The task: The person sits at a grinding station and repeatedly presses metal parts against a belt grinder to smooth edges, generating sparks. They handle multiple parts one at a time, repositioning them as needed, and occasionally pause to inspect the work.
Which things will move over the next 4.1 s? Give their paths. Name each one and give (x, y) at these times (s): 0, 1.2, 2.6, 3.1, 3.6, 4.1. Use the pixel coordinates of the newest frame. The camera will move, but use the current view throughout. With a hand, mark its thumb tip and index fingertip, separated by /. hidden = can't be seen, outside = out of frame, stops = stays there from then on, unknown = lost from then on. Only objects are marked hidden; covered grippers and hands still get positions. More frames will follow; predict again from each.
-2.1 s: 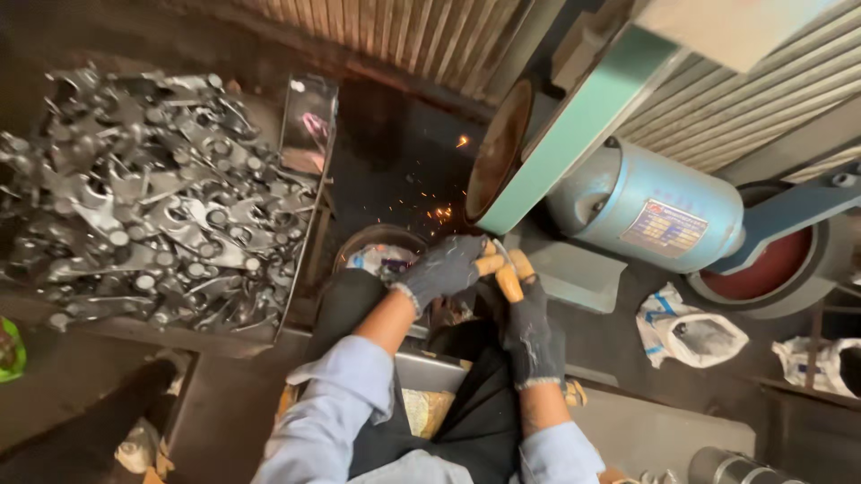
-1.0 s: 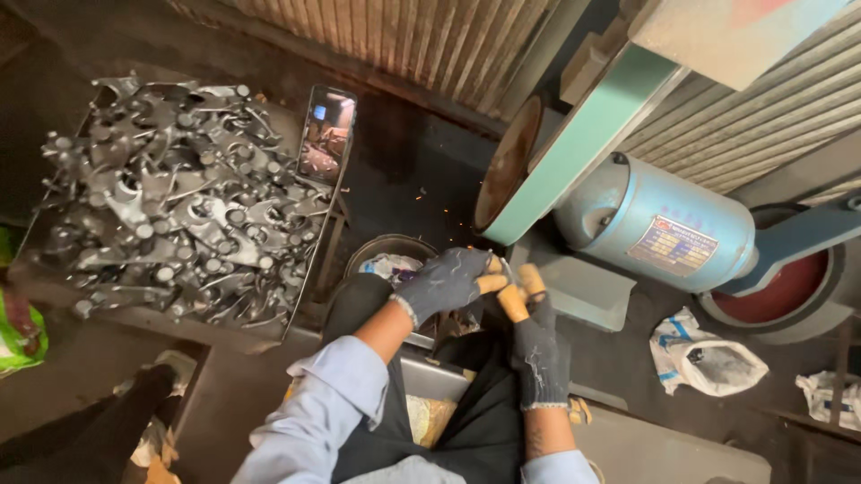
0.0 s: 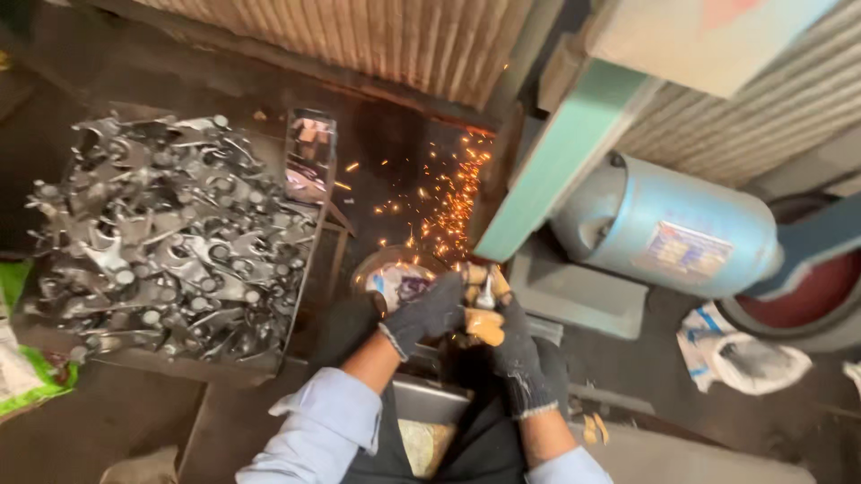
forked steel shift part: (486, 290) (480, 274) (510, 273) (462, 279) hidden hidden
left hand: (488, 274)/(502, 279) (499, 272)/(509, 280) (504, 291)/(506, 283) (368, 252)/(361, 227) (297, 260)/(300, 260) (375, 304)/(375, 297)
right hand: (495, 281)/(472, 262) (463, 286)/(461, 273) (525, 277)/(519, 270) (509, 297)/(512, 279) (408, 373)/(426, 358) (423, 318)/(415, 292)

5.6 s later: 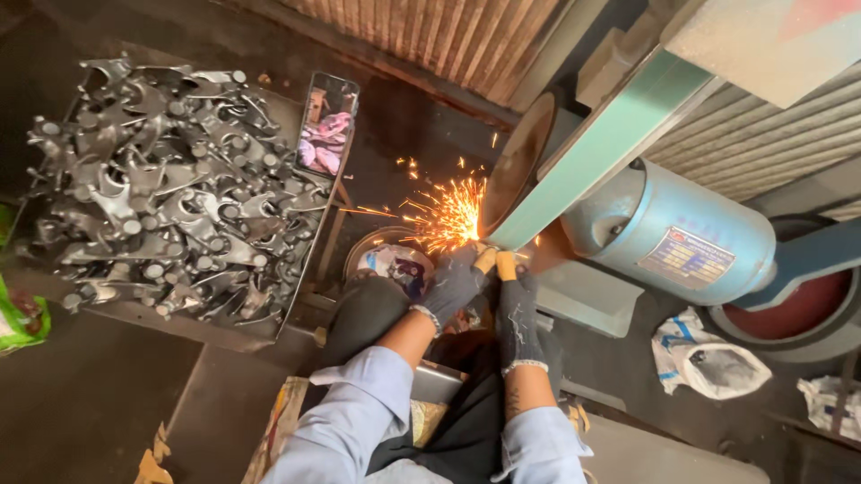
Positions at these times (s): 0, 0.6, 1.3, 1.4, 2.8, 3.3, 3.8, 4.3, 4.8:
forked steel shift part: (495, 250) (485, 300) (443, 319) hidden hidden hidden (457, 323) stops
left hand: (497, 252)/(491, 244) (472, 319)/(472, 301) (439, 349)/(431, 322) (434, 358)/(425, 330) (460, 327)/(452, 313) (464, 331)/(456, 316) (475, 335)/(466, 320) (468, 333)/(458, 322) (468, 329)/(460, 319)
right hand: (506, 252)/(501, 251) (485, 312)/(504, 288) (436, 328)/(443, 330) (424, 337)/(428, 335) (453, 310)/(441, 311) (463, 314)/(454, 313) (478, 320)/(467, 317) (471, 316)/(461, 318) (470, 317)/(461, 317)

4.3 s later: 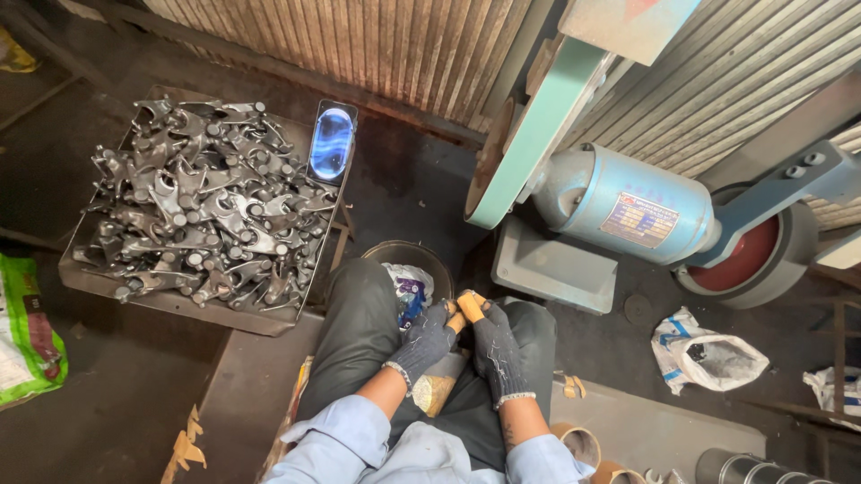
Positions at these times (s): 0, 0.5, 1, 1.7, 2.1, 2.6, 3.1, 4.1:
forked steel shift part: (452, 307) (451, 306) (473, 236) (466, 245) (474, 263) (471, 252) (464, 240) (498, 252)
left hand: (465, 315)/(456, 309) (465, 313)/(457, 307) (472, 248)/(469, 243) (473, 242)/(468, 232) (481, 273)/(481, 266) (474, 255)/(480, 254) (461, 241)/(458, 233) (493, 243)/(490, 249)
right hand: (466, 298)/(457, 302) (465, 298)/(457, 300) (471, 237)/(460, 233) (483, 245)/(468, 242) (482, 270)/(482, 254) (488, 258)/(479, 255) (472, 241)/(463, 241) (501, 253)/(490, 257)

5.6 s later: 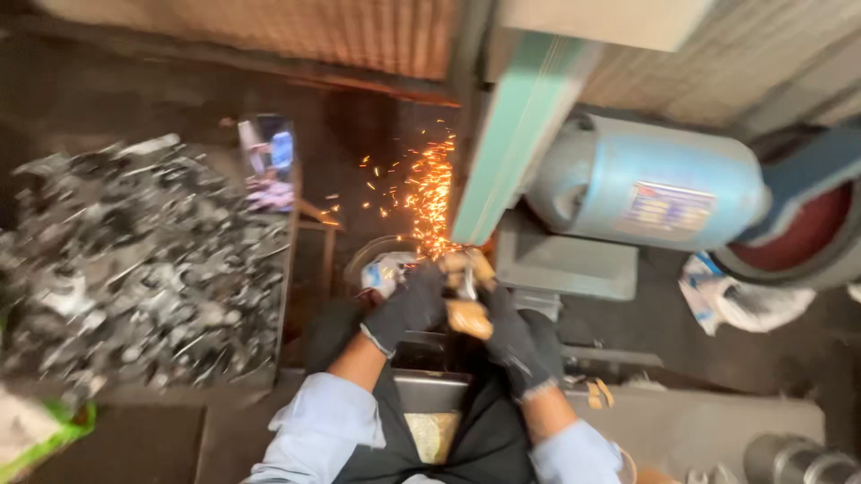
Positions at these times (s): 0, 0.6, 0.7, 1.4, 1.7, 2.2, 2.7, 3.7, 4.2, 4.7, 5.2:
forked steel shift part: (467, 282) (471, 323) (475, 296) (462, 254) (470, 285) (479, 249) (485, 248) hidden hidden hidden hidden
left hand: (472, 317)/(480, 282) (478, 355)/(474, 304) (482, 339)/(487, 317) (475, 276)/(484, 260) (479, 320)/(478, 275) (478, 255)/(473, 256) (489, 275)/(473, 260) (444, 421)/(436, 392) (442, 448)/(434, 429) (333, 303)/(323, 291) (275, 259)/(277, 258)
right hand: (448, 296)/(454, 250) (477, 336)/(461, 311) (477, 345)/(463, 299) (454, 270)/(445, 265) (479, 285)/(462, 288) (484, 253)/(476, 250) (501, 237)/(490, 230) (409, 420)/(434, 328) (409, 429)/(434, 351) (417, 356)/(435, 324) (389, 384)/(398, 347)

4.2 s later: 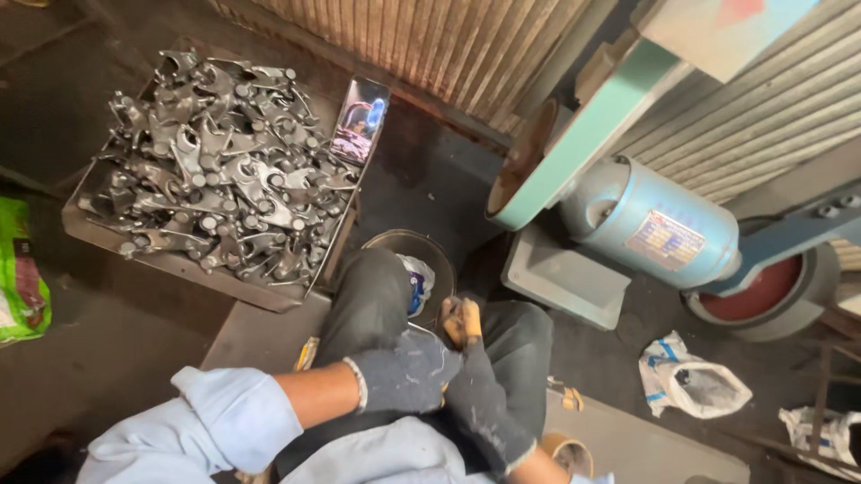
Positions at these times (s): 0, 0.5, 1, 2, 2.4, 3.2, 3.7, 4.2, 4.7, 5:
forked steel shift part: hidden hidden hidden (469, 276) (474, 249) (503, 247) (479, 284) (488, 248) (483, 254) (492, 257)
left hand: (442, 396)/(437, 380) (383, 248)/(374, 239) (337, 204)/(337, 205) (475, 289)/(466, 295) (481, 252)/(485, 253) (500, 244)/(497, 248) (482, 296)/(480, 281) (478, 260)/(475, 249) (497, 266)/(494, 255) (490, 262)/(498, 266)
right hand: (430, 358)/(467, 300) (434, 319)/(452, 301) (405, 335)/(414, 312) (492, 293)/(473, 286) (496, 247)/(479, 245) (502, 248)/(492, 248) (488, 281)/(504, 267) (486, 250)/(480, 252) (501, 257)/(483, 250) (495, 258)/(488, 258)

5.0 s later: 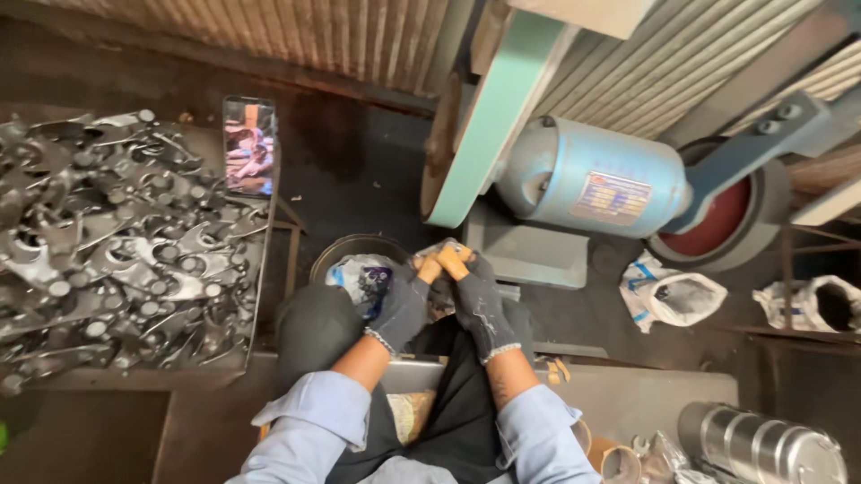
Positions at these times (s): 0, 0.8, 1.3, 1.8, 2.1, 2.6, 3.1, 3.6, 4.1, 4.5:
forked steel shift part: (439, 251) (444, 237) (459, 237) (421, 286) (425, 290) (446, 291) (435, 243) (432, 243) (435, 280) (447, 258)
left hand: (437, 260)/(447, 259) (440, 239)/(435, 235) (456, 234)/(449, 233) (427, 333)/(414, 317) (432, 328)/(419, 305) (451, 332)/(456, 304) (446, 253)/(455, 244) (438, 259)/(444, 245) (450, 312)/(430, 272) (458, 268)/(463, 259)
right hand: (442, 253)/(435, 253) (452, 243)/(444, 244) (467, 243)/(457, 242) (437, 310)/(436, 297) (426, 313)/(428, 305) (453, 312)/(432, 280) (427, 255)/(419, 237) (436, 250)/(422, 248) (447, 286)/(427, 270) (449, 297)/(432, 274)

